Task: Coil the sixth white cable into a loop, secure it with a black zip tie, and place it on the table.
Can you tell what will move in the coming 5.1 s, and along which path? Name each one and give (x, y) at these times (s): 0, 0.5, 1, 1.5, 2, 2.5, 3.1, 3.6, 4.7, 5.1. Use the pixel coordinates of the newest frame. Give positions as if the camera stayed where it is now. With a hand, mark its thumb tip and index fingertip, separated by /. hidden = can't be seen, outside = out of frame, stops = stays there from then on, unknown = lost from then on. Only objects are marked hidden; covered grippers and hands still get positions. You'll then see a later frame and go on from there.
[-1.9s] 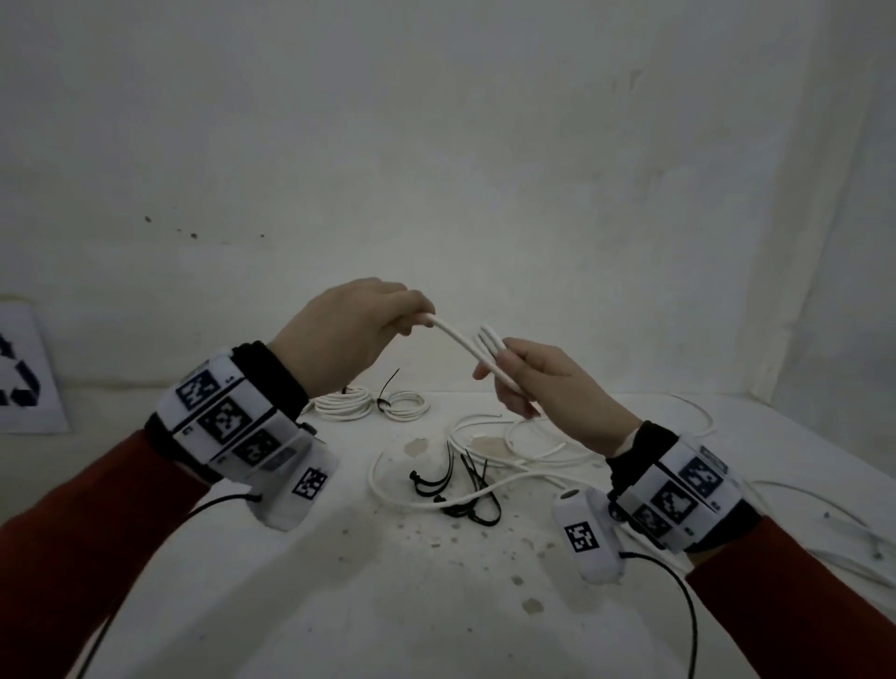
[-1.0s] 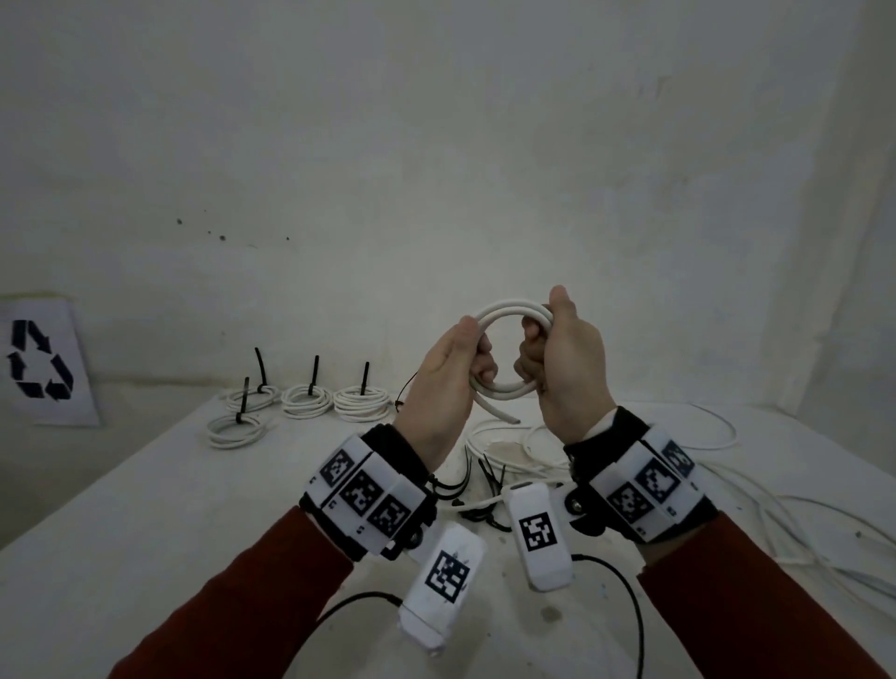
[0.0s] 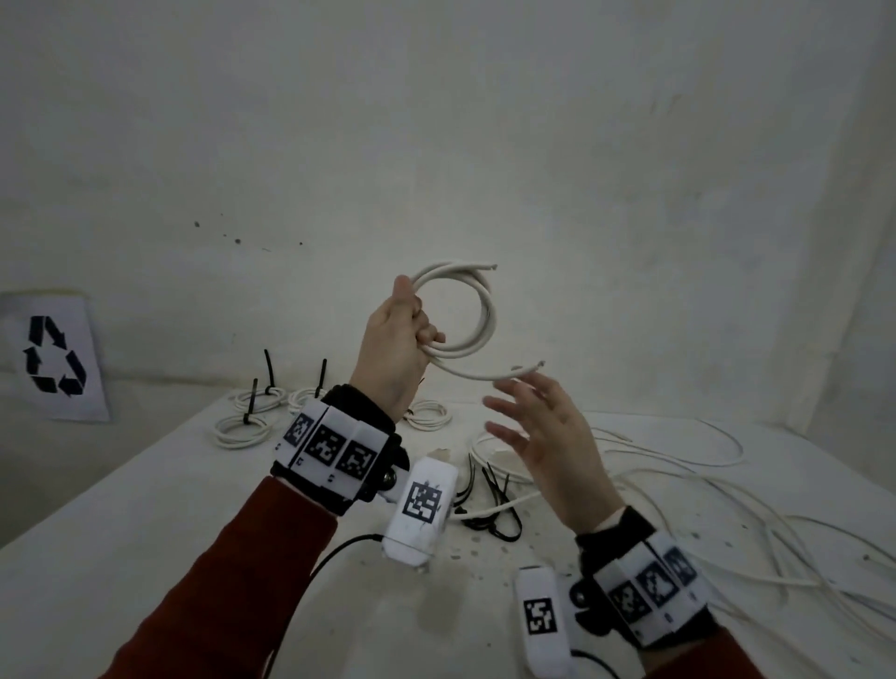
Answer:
white cable: (486, 311) (523, 356) (511, 354) (480, 371) (455, 405) (420, 455) (410, 405) (425, 422) (439, 428) (442, 427)
black zip tie: hidden hidden hidden hidden hidden (443, 497) (445, 398) (425, 379) (449, 380) (448, 375)
left hand: (401, 277)/(418, 314) (437, 320)/(450, 355) (431, 335)/(443, 367) (426, 370)/(459, 384) (420, 396)/(428, 420) (375, 424)/(382, 446) (366, 379)/(374, 399) (394, 368)/(404, 389) (406, 367)/(437, 380) (449, 382)/(442, 379)
right hand: (517, 384)/(511, 370) (497, 385)/(491, 360) (507, 372)/(501, 358) (496, 390)/(493, 380) (467, 418)/(470, 418) (440, 488)/(449, 487) (457, 385)/(460, 382) (443, 385)/(450, 383) (460, 378)/(461, 373) (458, 374)/(460, 369)

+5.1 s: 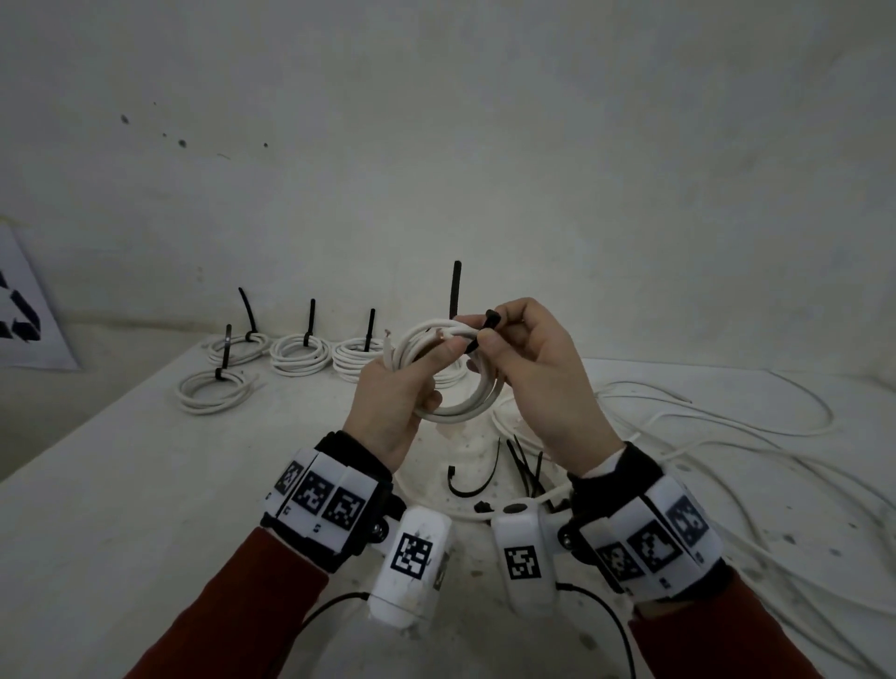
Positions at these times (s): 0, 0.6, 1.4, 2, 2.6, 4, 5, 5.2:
white cable: (459, 413) (473, 436) (487, 410) (493, 411) (491, 400) (494, 406) (433, 333) (428, 339)
black zip tie: (468, 336) (483, 345) (477, 324) (484, 315) (468, 314) (489, 337) (487, 341) (485, 344)
left hand: (469, 349)/(458, 341) (491, 362)/(462, 375) (471, 352)/(454, 353) (467, 355)/(456, 364) (464, 343)/(450, 356) (469, 360)/(444, 364) (459, 363)/(425, 371) (465, 357)/(458, 335)
right hand: (482, 334)/(486, 329) (490, 322)/(492, 318) (492, 317)/(498, 319) (507, 299)/(513, 274) (499, 320)/(500, 316) (511, 316)/(497, 326) (501, 329)/(502, 343) (492, 322)/(487, 366)

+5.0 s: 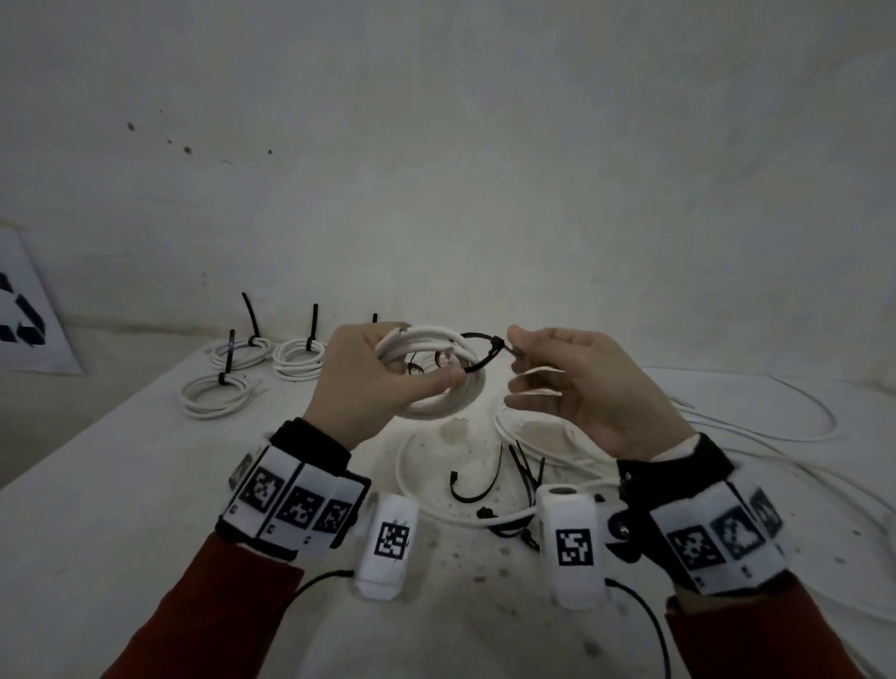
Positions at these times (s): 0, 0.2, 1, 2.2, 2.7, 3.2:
white cable: (437, 339) (430, 346) (450, 380) (419, 339) (439, 396) (448, 405)
black zip tie: (490, 347) (488, 351) (461, 327) (473, 342) (476, 317) (498, 316)
left hand: (463, 369)/(428, 377) (468, 363)/(462, 342) (441, 328)/(415, 344) (452, 347)/(443, 326) (374, 300)/(423, 323) (439, 323)/(452, 330)
right hand: (505, 335)/(505, 349) (495, 328)/(490, 372) (484, 355)/(456, 346) (481, 337)/(447, 359) (487, 322)/(449, 345) (496, 324)/(469, 338)

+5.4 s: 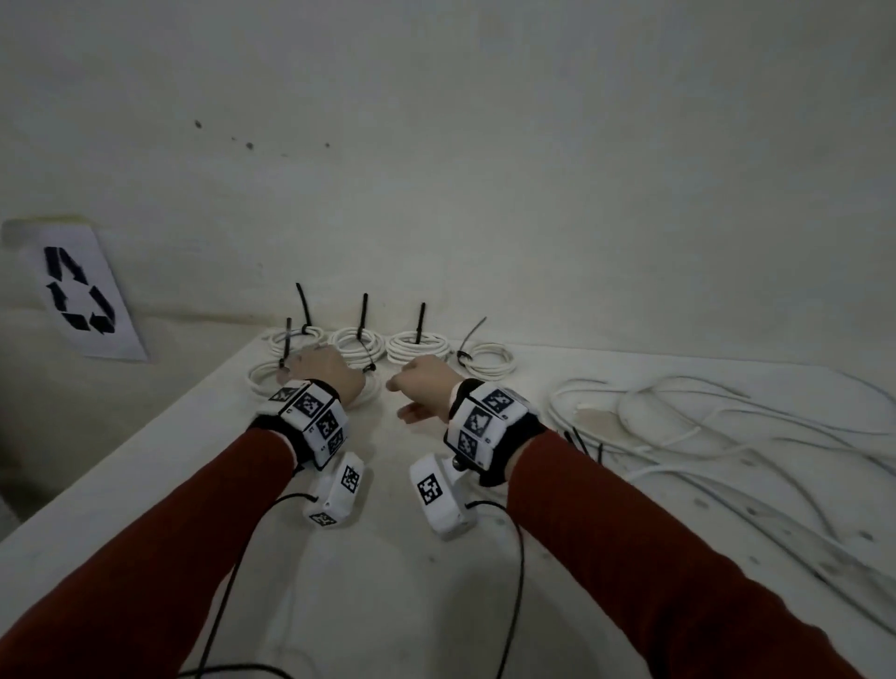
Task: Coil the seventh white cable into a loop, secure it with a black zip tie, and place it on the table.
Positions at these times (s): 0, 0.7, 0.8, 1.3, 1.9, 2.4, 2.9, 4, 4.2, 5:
white cable: (367, 388) (349, 400) stops
white cable: (658, 469) (658, 469) outside outside outside (742, 63) outside (827, 168) (862, 30) outside
left hand: (360, 372)/(341, 373) (673, 454)/(662, 423) (687, 466)/(672, 435) (626, 232)/(625, 256) (599, 298)/(569, 259) (434, 127)/(424, 163) (497, 271)/(498, 272) (572, 146)/(554, 165) (544, 96)/(578, 75) (565, 346)/(588, 330)
right hand: (390, 385)/(398, 382) (741, 490)/(738, 477) (739, 493)/(736, 486) (789, 337)/(789, 378) (756, 238)/(739, 290) (833, 251)/(827, 324) outside (767, 290)/(716, 335) outside/(808, 240) (807, 65)/(766, 78)

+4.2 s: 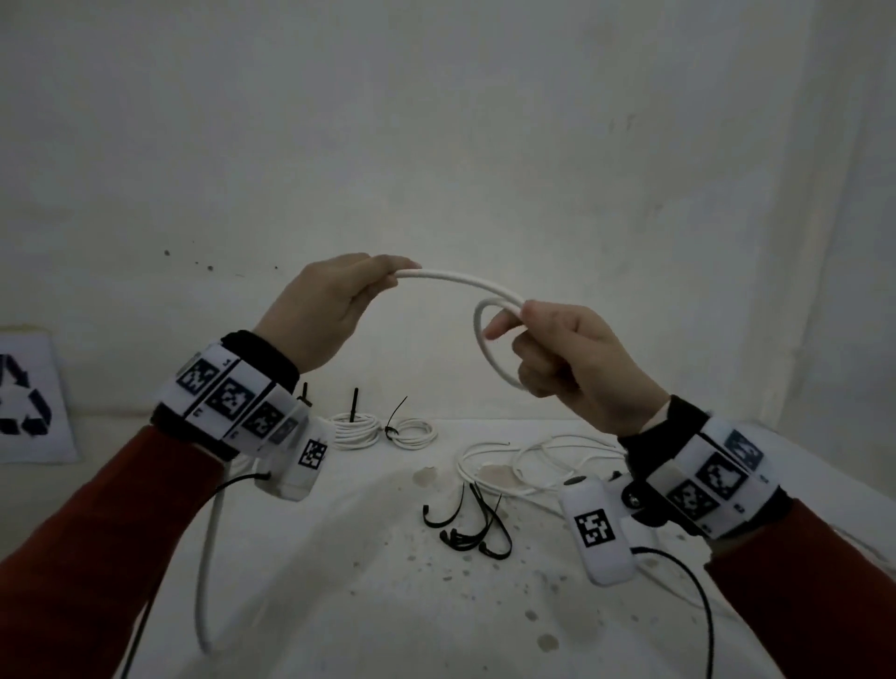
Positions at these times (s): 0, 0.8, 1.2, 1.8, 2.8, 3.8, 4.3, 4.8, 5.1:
white cable: (455, 277) (481, 375) (439, 362) (495, 256) (468, 380) (465, 392) (414, 456) (378, 441) (382, 396)
black zip tie: (449, 521) (449, 521) (449, 521) (449, 521) (449, 521) (449, 521) (445, 520) (424, 482) (405, 428)
left hand: (390, 273)/(413, 259) (425, 399)/(441, 390) (410, 353)/(424, 336) (398, 323)/(421, 294) (427, 352)/(425, 346) (431, 386)/(442, 421) (383, 421)/(387, 451) (345, 406)/(350, 435) (350, 385)/(350, 418)
right hand: (527, 304)/(496, 337) (518, 256)/(503, 260) (453, 335)/(447, 379) (574, 253)/(562, 299) (466, 352)/(456, 383) (497, 389)/(478, 422) (451, 496)/(458, 500) (419, 487)/(430, 486) (423, 420)/(427, 421)

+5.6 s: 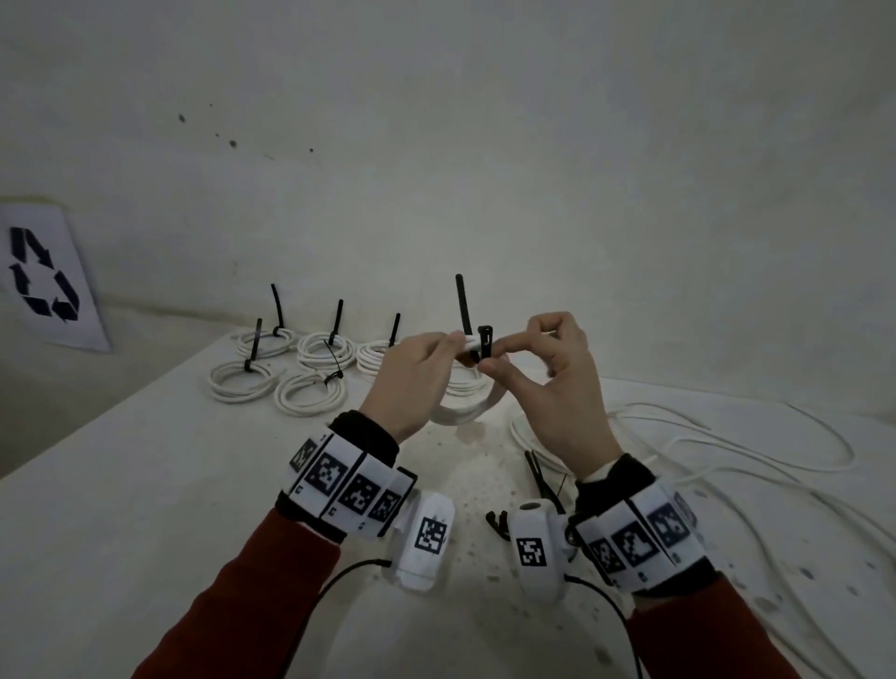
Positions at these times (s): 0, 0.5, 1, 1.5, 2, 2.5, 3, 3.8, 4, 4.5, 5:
white cable: (473, 407) (523, 404) (544, 425) (551, 411) (554, 410) (553, 408) (545, 411) (453, 323) (459, 329) (430, 321) (400, 312)
black zip tie: (473, 336) (509, 341) (526, 363) (501, 336) (510, 335) (509, 334) (503, 330) (490, 302) (493, 305) (470, 318) (436, 327)
left hand: (460, 328)/(473, 373) (518, 369)/(498, 384) (516, 349)/(514, 397) (496, 339)/(527, 383) (510, 337)/(529, 383) (504, 342)/(517, 373) (498, 335)/(501, 371) (491, 329)/(466, 298) (494, 332)/(466, 301) (459, 312)/(453, 303) (430, 299)/(433, 305)
right hand: (477, 360)/(486, 352) (532, 333)/(517, 351) (523, 345)/(534, 318) (527, 347)/(541, 353) (524, 346)/(532, 342) (521, 341)/(528, 338) (525, 339)/(514, 325) (542, 314)/(512, 354) (497, 344)/(486, 362) (475, 364)/(470, 383) (436, 384)/(432, 400)

